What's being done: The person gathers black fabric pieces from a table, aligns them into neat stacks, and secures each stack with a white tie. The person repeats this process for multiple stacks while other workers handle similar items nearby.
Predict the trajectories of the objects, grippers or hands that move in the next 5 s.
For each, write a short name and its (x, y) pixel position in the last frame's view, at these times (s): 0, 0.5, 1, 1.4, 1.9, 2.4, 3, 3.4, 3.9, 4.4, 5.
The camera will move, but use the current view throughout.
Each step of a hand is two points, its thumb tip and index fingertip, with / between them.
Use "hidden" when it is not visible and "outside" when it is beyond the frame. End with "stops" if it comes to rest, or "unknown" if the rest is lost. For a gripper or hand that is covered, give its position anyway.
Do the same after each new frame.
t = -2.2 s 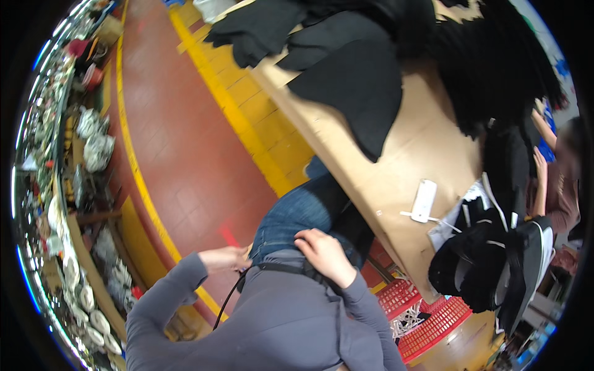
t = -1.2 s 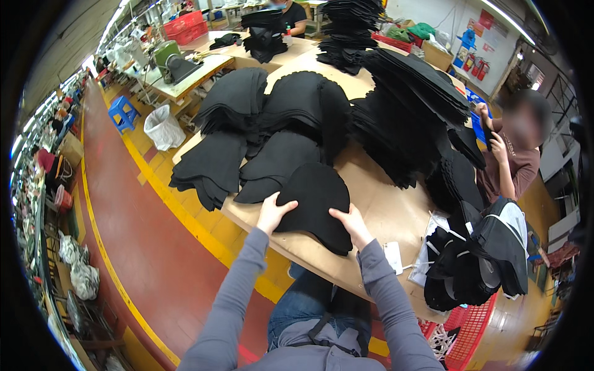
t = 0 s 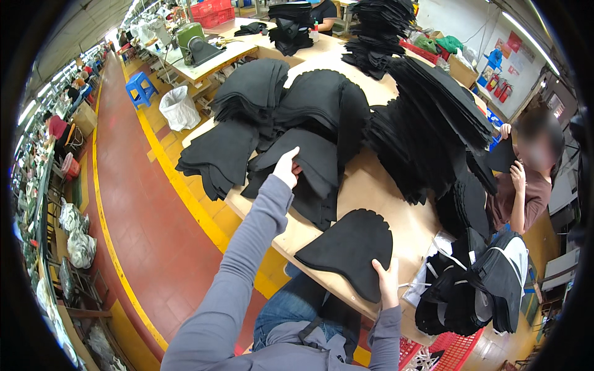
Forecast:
stack of black fabric pieces: (353, 249) (364, 274) (347, 251) stops
small bunch of black fabric pieces: (351, 116) (351, 116) (346, 107) (352, 109) (322, 90) (322, 92) (327, 93) (324, 90) (326, 91) (328, 91) (334, 92)
thin bunch of black fabric pieces: (306, 162) (342, 230) hidden hidden hidden hidden hidden hidden hidden hidden hidden
left hand: (297, 150)/(297, 153) (334, 237)/(335, 228) (341, 136)/(328, 132) (346, 130)/(340, 124) (306, 80)/(301, 69) (290, 89)/(287, 80) (290, 91)/(286, 82) (292, 89)/(292, 75) (290, 89)/(291, 81) (294, 92)/(297, 83) (297, 112)/(308, 104)
right hand: (374, 260)/(380, 258) (398, 257)/(378, 253) (368, 264)/(377, 256) stops

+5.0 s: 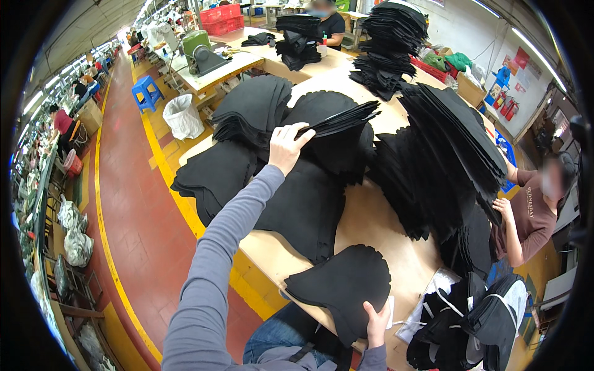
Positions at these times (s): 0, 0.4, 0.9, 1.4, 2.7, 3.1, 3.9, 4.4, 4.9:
small bunch of black fabric pieces: (339, 121) (356, 152) (331, 357) (268, 245) (201, 173) hidden hidden hidden hidden
bunch of black fabric panels: (303, 206) (303, 206) (303, 206) (303, 206) (303, 206) (352, 229) (342, 236) (357, 291) hidden
left hand: (298, 139)/(310, 131) (315, 178)/(326, 162) (309, 324)/(330, 320) (222, 252)/(223, 232) (164, 166)/(164, 158) (282, 238)/(309, 218) (276, 205)/(305, 196) (327, 323)/(351, 311) (318, 273)/(313, 233)
right hand: (366, 303)/(375, 291) (368, 302)/(379, 288) (368, 302)/(381, 287) (368, 301)/(382, 286) (356, 300)/(367, 285) (355, 293)/(370, 287) (355, 292)/(367, 285) (385, 292)/(371, 289) (355, 316)/(380, 291)

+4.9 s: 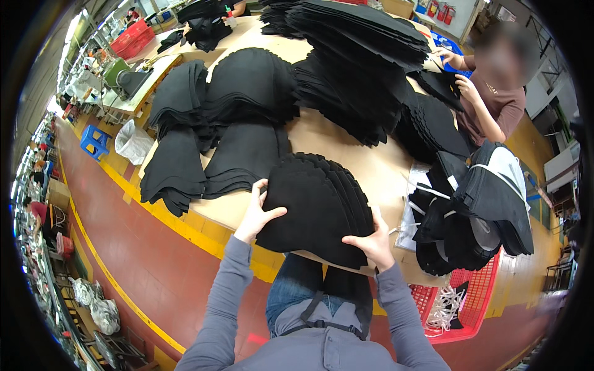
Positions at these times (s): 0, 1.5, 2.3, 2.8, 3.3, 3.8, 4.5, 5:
stack of black fabric pieces: (316, 209) (307, 214) (305, 203) (301, 205) (295, 219) (305, 221) (307, 234) (305, 240)
left hand: (287, 211)/(270, 178) (274, 248)/(295, 218) (303, 220)/(288, 203) (312, 217)/(286, 181) (240, 223)/(249, 189) (308, 274)/(296, 239) (309, 255)/(293, 221) (308, 253)/(290, 219)
right hand: (342, 239)/(357, 206) (368, 244)/(384, 192) (392, 210)/(416, 179) (324, 214)/(341, 168) (332, 237)/(365, 182) (349, 222)/(338, 212) (319, 246)/(322, 228) (330, 245)/(339, 221)

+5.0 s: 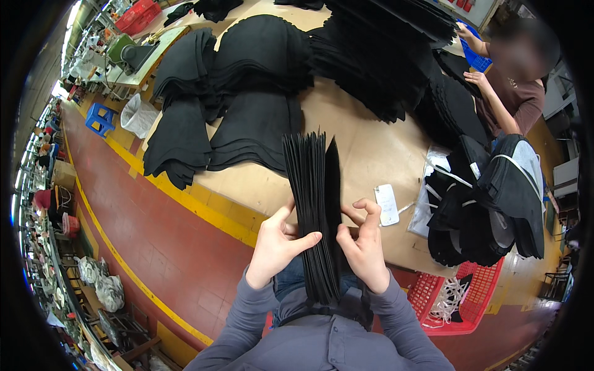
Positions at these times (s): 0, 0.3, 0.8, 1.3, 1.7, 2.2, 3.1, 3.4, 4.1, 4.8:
stack of black fabric pieces: (316, 218) (315, 217) (317, 217) (321, 215) (322, 215) (322, 215) (326, 216) (329, 214) (333, 214) (336, 215)
left hand: (318, 233)/(300, 195) (316, 232)/(300, 196) (318, 232)/(298, 195) (321, 230)/(304, 195) (319, 231)/(302, 195) (317, 231)/(300, 196) (316, 235)/(303, 200) (318, 239)/(307, 207) (320, 245)/(309, 211) (325, 246)/(306, 206)
right hand: (342, 225)/(353, 200) (329, 236)/(336, 220) (329, 242)/(339, 220) (350, 231)/(353, 218) (330, 238)/(347, 229) (331, 236)/(339, 233) (337, 235)/(339, 229) (324, 240)/(341, 235) (330, 237)/(337, 226) (332, 237)/(340, 228)

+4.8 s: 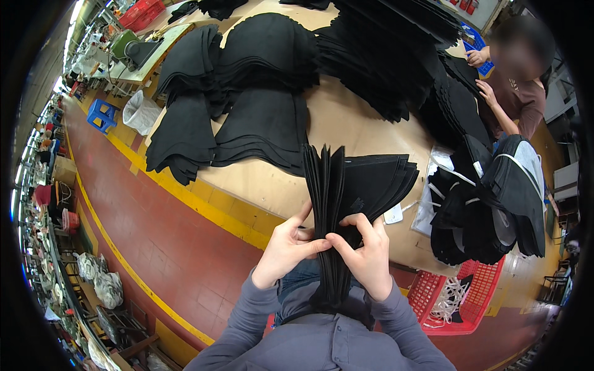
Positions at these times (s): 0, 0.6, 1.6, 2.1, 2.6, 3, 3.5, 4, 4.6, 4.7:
stack of black fabric pieces: (342, 211) (345, 209) (348, 208) (348, 207) (348, 208) (361, 210) (316, 239) (328, 236) (344, 218) (343, 217)
single black fabric piece: hidden hidden hidden hidden (321, 207) (272, 162) (265, 123) stops
left hand: (331, 241)/(312, 202) (328, 242)/(312, 203) (327, 247)/(311, 203) (326, 247)/(314, 202) (324, 245)/(315, 204) (245, 180)/(247, 155) (255, 206)/(305, 231) (294, 273)/(299, 233) (312, 209)/(315, 181) (319, 206)/(320, 181)
right hand: (338, 233)/(346, 224) (332, 237)/(343, 228) (328, 238)/(339, 229) (343, 230)/(346, 224) (331, 239)/(340, 227) (357, 236)/(372, 222) (334, 280)/(310, 289) (350, 256)/(375, 210) (361, 225)/(379, 203) (361, 226)/(374, 206)

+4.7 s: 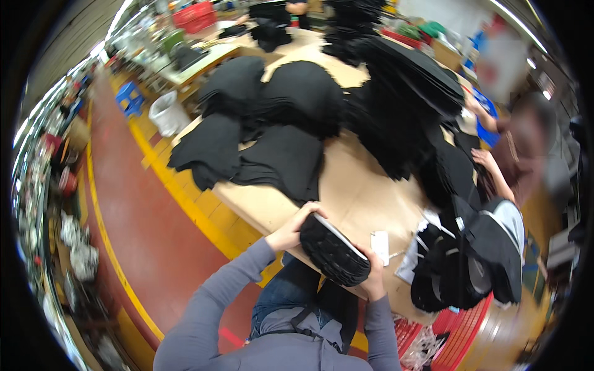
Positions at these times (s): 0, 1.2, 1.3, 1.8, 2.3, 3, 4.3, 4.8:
stack of black fabric pieces: (334, 249) (344, 207) stops
thick stack of black fabric pieces: (206, 150) (203, 146) (192, 146) (227, 197) (294, 222) (319, 246) (301, 241) (279, 225)
left hand: (316, 234)/(321, 213) (200, 149)/(203, 147) (190, 159)/(195, 154) (201, 217)/(215, 192) (245, 251)/(259, 213) (300, 251)/(306, 214) (283, 240)/(305, 230) (252, 245)/(261, 225)
right hand: (349, 261)/(362, 245) (353, 251)/(364, 237) (353, 244)/(364, 230) (260, 228)/(279, 193) (344, 253)/(356, 229) (336, 262)/(366, 243) (307, 294)/(349, 222) (302, 251)/(320, 225)

